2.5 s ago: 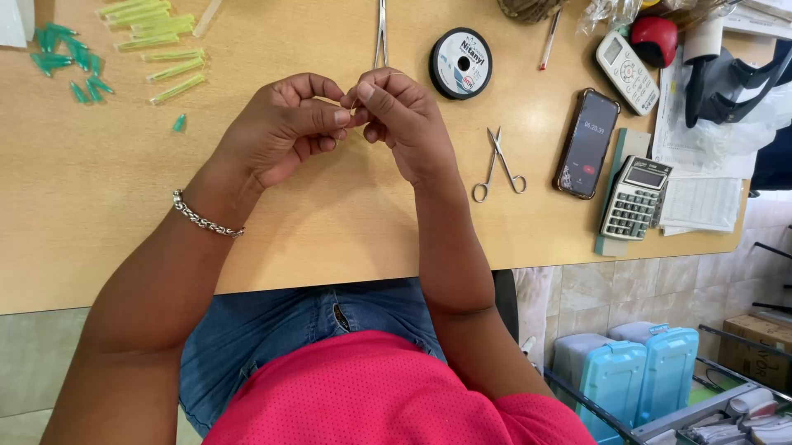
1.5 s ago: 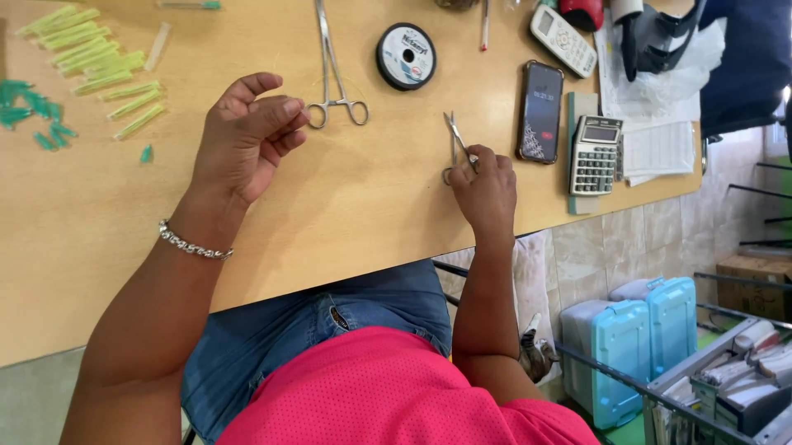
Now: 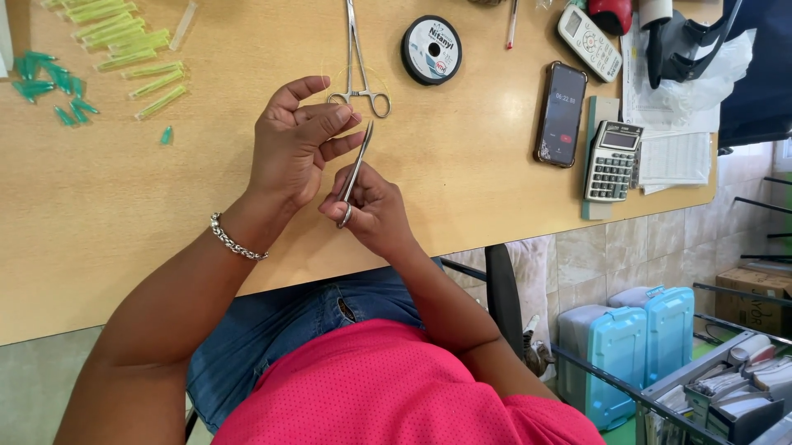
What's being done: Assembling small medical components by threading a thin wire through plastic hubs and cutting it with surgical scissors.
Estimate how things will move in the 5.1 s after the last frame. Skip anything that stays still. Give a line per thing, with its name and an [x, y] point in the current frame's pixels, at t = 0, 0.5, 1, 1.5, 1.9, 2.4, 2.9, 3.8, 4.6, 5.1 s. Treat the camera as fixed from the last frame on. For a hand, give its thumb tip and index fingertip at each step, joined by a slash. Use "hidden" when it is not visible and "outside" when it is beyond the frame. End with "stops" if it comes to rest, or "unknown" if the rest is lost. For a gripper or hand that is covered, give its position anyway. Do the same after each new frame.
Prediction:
small steel scissors: [358, 171] [350, 165] [442, 122] [461, 130] stops
thin yellow thread with needle: [350, 105] [350, 104] [341, 91] [320, 93] [313, 91] [317, 97] [317, 99] [316, 96] [316, 96] [308, 82]
left hand: [346, 110]/[325, 87] [348, 111]/[326, 89] [333, 99]/[310, 75] [306, 93]/[283, 67] [307, 96]/[284, 73] [316, 108]/[294, 79] [316, 109]/[295, 80] [318, 109]/[297, 79] [319, 111]/[298, 80] [294, 91]/[271, 61]
right hand: [325, 206]/[339, 193] [318, 198]/[337, 193] [433, 160]/[444, 148] [355, 100]/[352, 103] [319, 74]/[310, 84] [319, 80]/[323, 89] [320, 79]/[322, 89] [322, 76]/[324, 88] [321, 75]/[326, 88] [435, 26]/[425, 49]

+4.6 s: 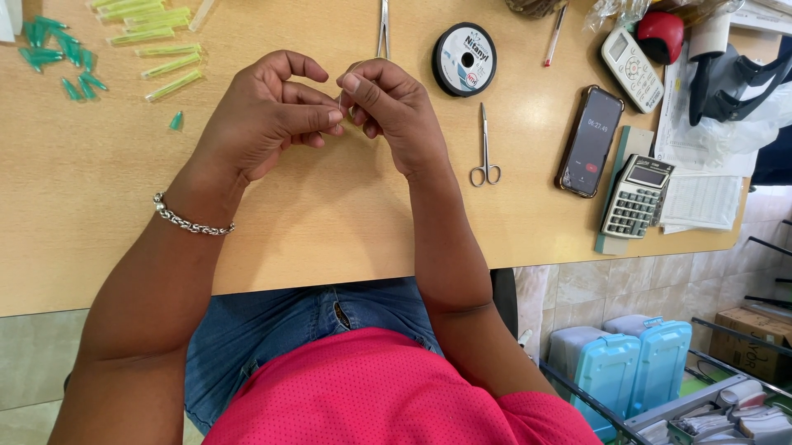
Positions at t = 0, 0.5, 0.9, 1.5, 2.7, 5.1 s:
long steel forceps: [382, 32] [382, 32] [382, 32] [375, 74] [351, 133] [350, 129]
thin yellow thread with needle: [339, 100] [332, 84] [241, 31] [255, 30] [253, 36] outside
left hand: [339, 116]/[322, 79] [316, 93]/[296, 56] [250, 54]/[227, 8] [261, 67]/[240, 17] [260, 71]/[238, 16] outside
right hand: [347, 79]/[350, 94] [476, 41]/[461, 64] [404, 95]/[408, 93] [415, 124]/[408, 96] [402, 144]/[412, 117] outside

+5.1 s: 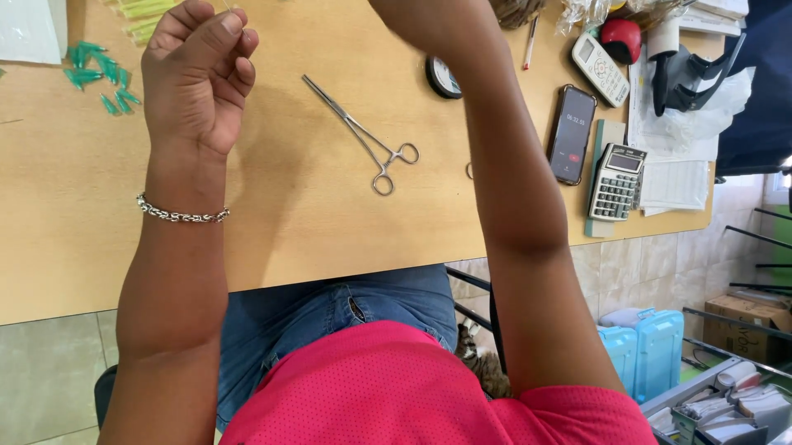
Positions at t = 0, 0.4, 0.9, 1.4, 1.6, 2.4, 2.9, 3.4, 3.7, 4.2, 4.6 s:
long steel forceps: [359, 129] [356, 127] [384, 135] [336, 83] [334, 87] [332, 93] [333, 94] [333, 96] [335, 95] [341, 96] [336, 101]
thin yellow thread with needle: [238, 10] [255, 24] [283, 41] [299, 49] [314, 58] [322, 68] [321, 71] [318, 71] [320, 69] [320, 71] [296, 43]
left hand: [239, 18]/[203, 14] [262, 33]/[228, 21] [293, 54]/[259, 34] [303, 60]/[266, 32] [315, 75]/[286, 44] [319, 85]/[294, 52] [319, 86]/[297, 52] [315, 84]/[292, 49] [316, 82]/[297, 59] [313, 85]/[314, 89] [302, 62]/[299, 60]
right hand: [398, 8]/outside [391, 182]/[399, 148] [408, 188]/[423, 172] [381, 177]/[330, 165] [382, 169]/[334, 169] [392, 165]/[346, 178] [396, 161]/[350, 179] [378, 173]/[363, 182] [370, 177]/[368, 184] [379, 165]/[348, 183] [394, 168]/[348, 189]

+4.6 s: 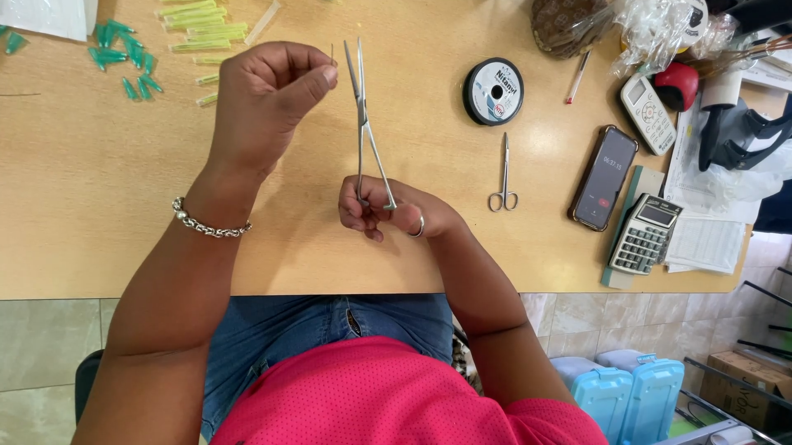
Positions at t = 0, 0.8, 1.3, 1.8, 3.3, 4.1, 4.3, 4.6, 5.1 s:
long steel forceps: [365, 126] [374, 121] [372, 119] [373, 119] [366, 202] [382, 192] stops
thin yellow thread with needle: [332, 54] [363, 92] [359, 93] [361, 91] [290, 27] [373, 116] stops
left hand: [336, 75]/[333, 72] [355, 110]/[356, 110] [353, 103]/[353, 104] [353, 103]/[360, 96] [299, 50]/[298, 41] [366, 128]/[366, 124] stops
right hand: [416, 209]/[363, 214] [439, 196]/[376, 211] [427, 194]/[383, 211] [433, 191]/[382, 212] [413, 236]/[412, 205] [388, 100]/[379, 106] [395, 103]/[382, 108] [391, 106]/[380, 112] [382, 108]/[369, 108]

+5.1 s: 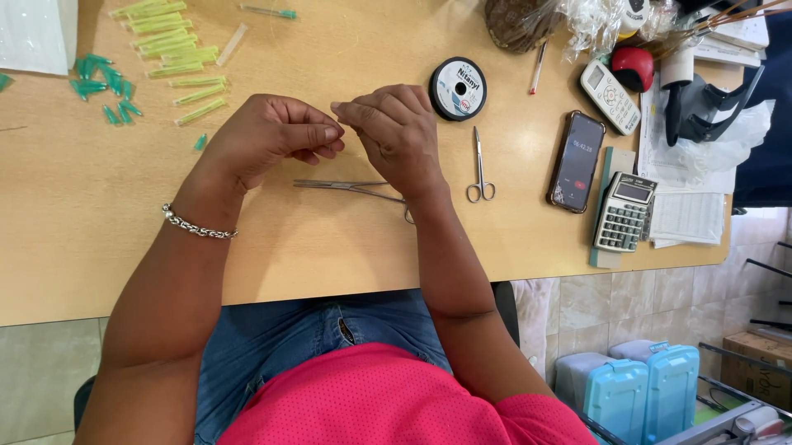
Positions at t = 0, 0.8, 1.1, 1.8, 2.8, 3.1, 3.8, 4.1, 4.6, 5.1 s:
thin yellow thread with needle: [339, 121] [331, 115] [350, 126] [339, 112] [358, 128] [313, 87] [339, 103] [337, 112] [342, 132] [335, 150]
left hand: [337, 136]/[338, 132] [317, 113]/[321, 91] [338, 140]/[348, 124] [325, 126]/[334, 102] [344, 148]/[352, 131] [319, 100]/[321, 79] [331, 113]/[339, 108] [337, 127]/[341, 116] [331, 143]/[332, 119] [333, 142]/[328, 110]
right hand: [348, 111]/[335, 112] [339, 127]/[329, 125] [357, 115]/[354, 112] [350, 116]/[348, 110] [364, 110]/[356, 103] [337, 121]/[334, 119] [354, 108]/[356, 109] [366, 106]/[366, 84] [348, 133]/[354, 105] [334, 138]/[334, 139]

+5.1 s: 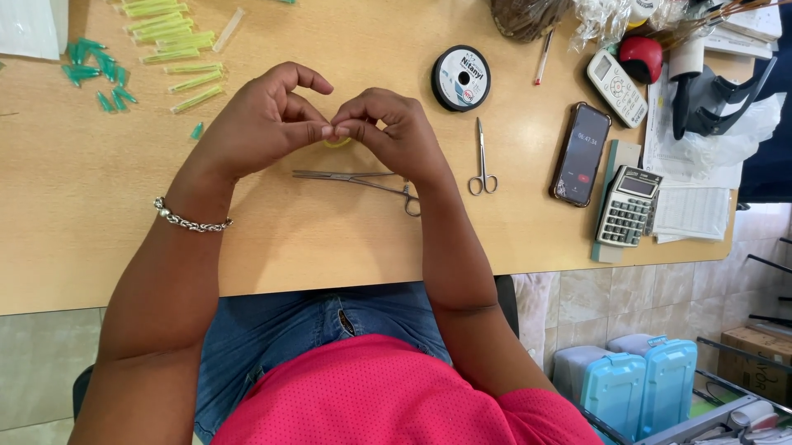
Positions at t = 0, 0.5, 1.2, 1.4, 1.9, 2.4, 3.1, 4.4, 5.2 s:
thin yellow thread with needle: [335, 137] [343, 104] [335, 111] [333, 109] [325, 110] [328, 108] [350, 93] stops
clear plastic needle cap: [228, 30] [228, 30] [228, 30] [228, 30] [228, 30] [228, 30] [313, 73] [335, 94] [333, 92]
left hand: [334, 129]/[329, 96] [338, 107]/[338, 98] [336, 113]/[331, 128] [335, 107]/[335, 119] [327, 111]/[326, 110] [311, 89]/[308, 94] [300, 69]/[315, 68] [323, 88]/[340, 90] [333, 101]/[345, 85]
right hand: [334, 125]/[335, 125] [352, 98]/[353, 105] [326, 120]/[323, 91] [332, 121]/[325, 88] [333, 117]/[327, 96] [337, 111]/[335, 105] [357, 95]/[356, 96] [346, 102]/[350, 87] [358, 96]/[355, 81]

